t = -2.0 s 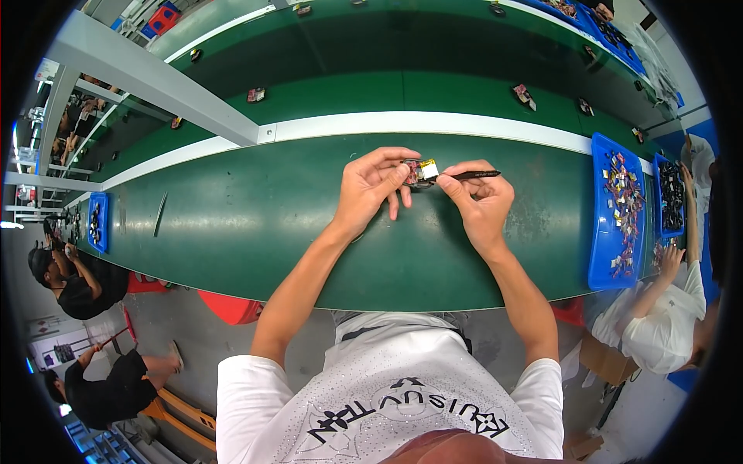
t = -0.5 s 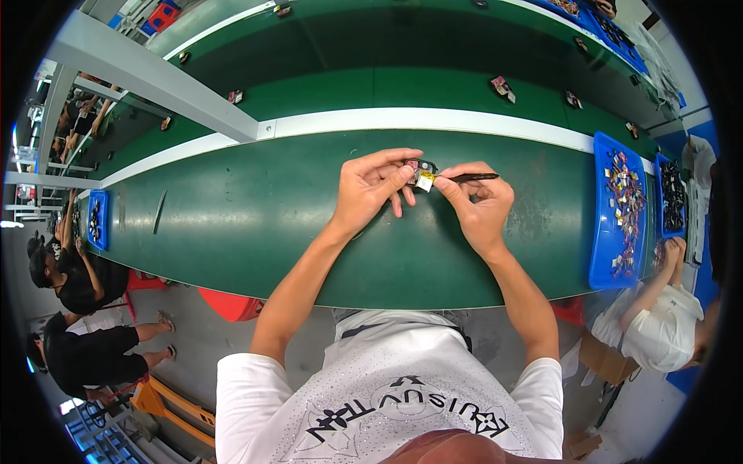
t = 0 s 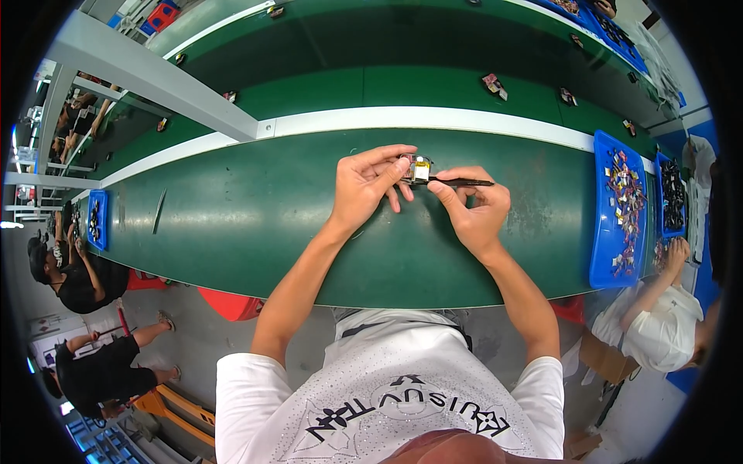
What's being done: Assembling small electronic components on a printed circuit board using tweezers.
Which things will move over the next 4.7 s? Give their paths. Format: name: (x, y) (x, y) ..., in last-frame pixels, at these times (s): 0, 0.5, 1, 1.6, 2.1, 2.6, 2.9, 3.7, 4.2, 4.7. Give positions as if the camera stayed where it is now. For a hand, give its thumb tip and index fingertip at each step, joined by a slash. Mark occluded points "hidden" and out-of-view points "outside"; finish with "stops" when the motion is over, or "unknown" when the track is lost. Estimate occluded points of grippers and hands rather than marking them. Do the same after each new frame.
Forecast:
black tweezers: (460, 182) (455, 204) (444, 214) (444, 171) (438, 174) (457, 160) stops
small circuit board module with battery: (417, 171) (415, 172) (414, 176) (348, 69) (322, 79) stops
small circuit board module with battery: (493, 85) (493, 85) (493, 85) (493, 85) (480, 84) (493, 140) (431, 169) (424, 161) stops
left hand: (405, 161)/(413, 149) (411, 170)/(414, 153) (408, 172)/(411, 161) (338, 59)/(327, 50) (440, 69)/(433, 64) (415, 108)/(414, 108) (404, 154)/(404, 148) stops
right hand: (434, 181)/(440, 176) (430, 191)/(433, 193) (429, 199)/(423, 199) (431, 169)/(438, 167) (427, 171)/(435, 170) (441, 163)/(451, 160) stops

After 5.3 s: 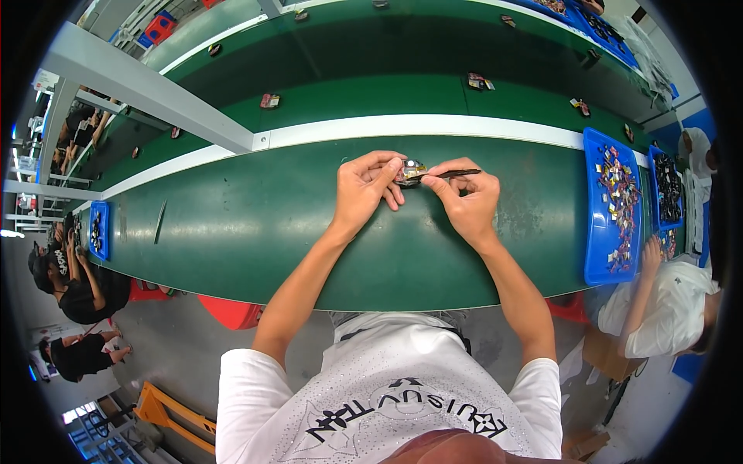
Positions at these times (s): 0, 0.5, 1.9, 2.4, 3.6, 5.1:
black tweezers: (449, 174) (447, 177) (442, 194) (437, 189) (439, 168) (451, 163)
small circuit board module with battery: (411, 172) (410, 173) (416, 172) (421, 173) (277, 93) (277, 93)
small circuit board module with battery: (478, 81) (478, 81) (478, 81) (478, 81) (417, 98) (419, 173)
left hand: (398, 160)/(405, 161) (398, 161)/(406, 162) (404, 168)/(408, 161) (399, 159)/(400, 157) (388, 88)/(382, 90) (402, 162)/(401, 159)
right hand: (426, 176)/(432, 172) (425, 178)/(431, 174) (424, 188)/(426, 189) (419, 184)/(422, 183) (424, 174)/(434, 169) (433, 169)/(437, 162)

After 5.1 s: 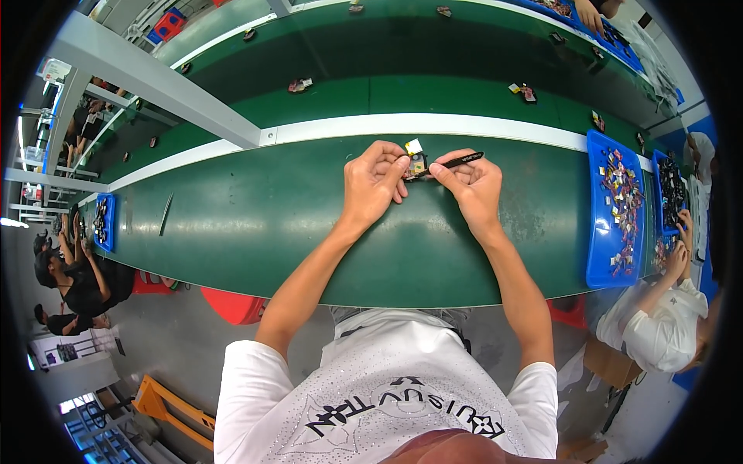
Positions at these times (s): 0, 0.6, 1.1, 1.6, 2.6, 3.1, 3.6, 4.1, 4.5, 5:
black tweezers: (453, 162) (453, 172) (452, 173) (449, 178) (445, 188) (432, 186) (435, 173) (425, 183) (426, 184) (446, 162)
small circuit board module with battery: (414, 165) (417, 165) (414, 163) (413, 164) (412, 167) (405, 171) (336, 79) (311, 86) stops
small circuit board module with battery: (525, 93) (525, 93) (525, 93) (525, 93) (525, 93) (525, 93) (525, 93) (517, 89) (491, 84) (443, 145)
left hand: (404, 160)/(404, 157) (408, 159)/(412, 155) (406, 160)/(407, 152) (404, 158)/(406, 152) (411, 166)/(409, 155) (405, 168)/(405, 161) (333, 70)/(317, 65) (453, 84)/(468, 80) (434, 82)/(428, 72) (394, 127)/(390, 129)
right hand: (435, 167)/(439, 160) (432, 173)/(438, 169) (431, 174)/(436, 171) (429, 178)/(434, 174) (424, 184)/(427, 182) (418, 185)/(420, 184) (424, 172)/(431, 168) (413, 180)/(419, 178) (413, 180)/(420, 179) (427, 168)/(437, 163)

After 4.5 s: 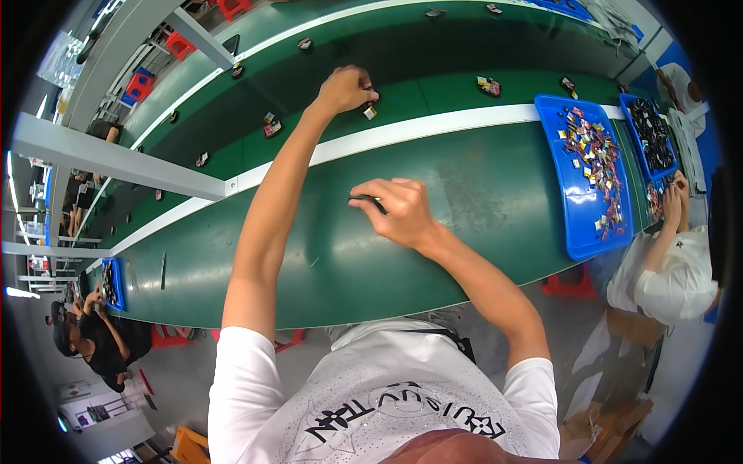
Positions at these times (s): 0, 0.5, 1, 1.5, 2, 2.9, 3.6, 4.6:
black tweezers: (369, 200) (384, 174) (384, 176) (387, 177) (388, 176) (391, 174) (388, 174) (386, 190)
small circuit board module with battery: (367, 95) (312, 173) (302, 202) (310, 198) (313, 196) (323, 197) stops
left hand: (371, 97)/(363, 89) (333, 153)/(332, 155) (337, 180)/(338, 173) (340, 183)/(340, 180) (339, 182)/(338, 179) (344, 186)/(344, 180) (343, 185)/(349, 172) (341, 182)/(350, 173)
right hand: (357, 199)/(361, 196) (367, 185)/(375, 177) (369, 185)/(373, 177) (372, 184)/(377, 179) (373, 183)/(378, 176) (374, 183)/(378, 177) (372, 180)/(375, 175) (369, 192)/(373, 187)

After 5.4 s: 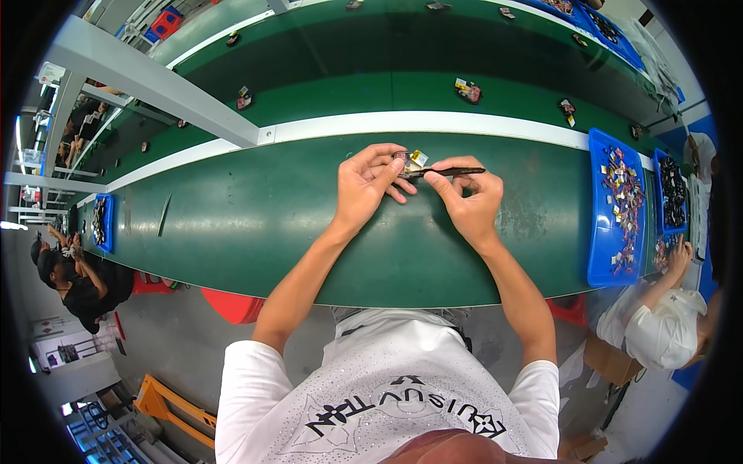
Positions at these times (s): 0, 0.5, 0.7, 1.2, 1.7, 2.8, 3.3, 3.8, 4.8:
black tweezers: (449, 172) (446, 181) (445, 187) (430, 189) (442, 170) (442, 163) (452, 163) stops
small circuit board module with battery: (410, 165) (413, 168) (413, 170) (408, 172) (349, 82) (317, 87) stops
small circuit board module with battery: (468, 90) (468, 90) (468, 90) (468, 90) (468, 90) (430, 129) (412, 170) (409, 167) (413, 171)
left hand: (401, 160)/(405, 150) (403, 162)/(407, 153) (405, 163)/(407, 154) (402, 164)/(404, 159) (337, 71)/(328, 65) (400, 116)/(396, 115) (403, 161)/(405, 156) (405, 161)/(406, 154) (408, 161)/(415, 156)
right hand: (431, 174)/(436, 168) (427, 180)/(431, 175) (423, 183)/(427, 181) (417, 185)/(419, 183) (428, 169)/(435, 167) stops

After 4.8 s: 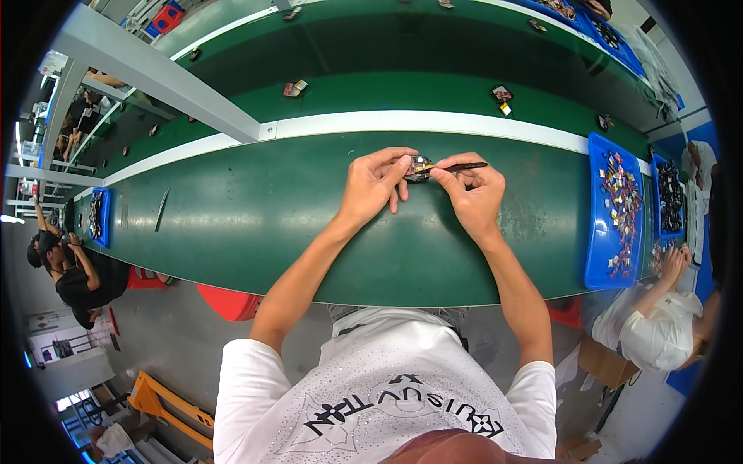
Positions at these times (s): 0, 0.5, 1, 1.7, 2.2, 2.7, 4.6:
black tweezers: (456, 167) (456, 168) (456, 166) (449, 179) (441, 177) (442, 167) (445, 175)
small circuit board module with battery: (418, 169) (418, 169) (415, 164) (417, 166) (409, 153) hidden (301, 83)
small circuit board module with battery: (502, 95) (502, 95) (502, 95) (502, 95) (502, 95) (502, 95) (394, 174)
left hand: (409, 160)/(416, 155) (409, 162)/(414, 151) (406, 158)/(411, 153) (410, 163)/(413, 154) (398, 149)/(401, 142) (392, 63)/(387, 52) (397, 165)/(394, 164)

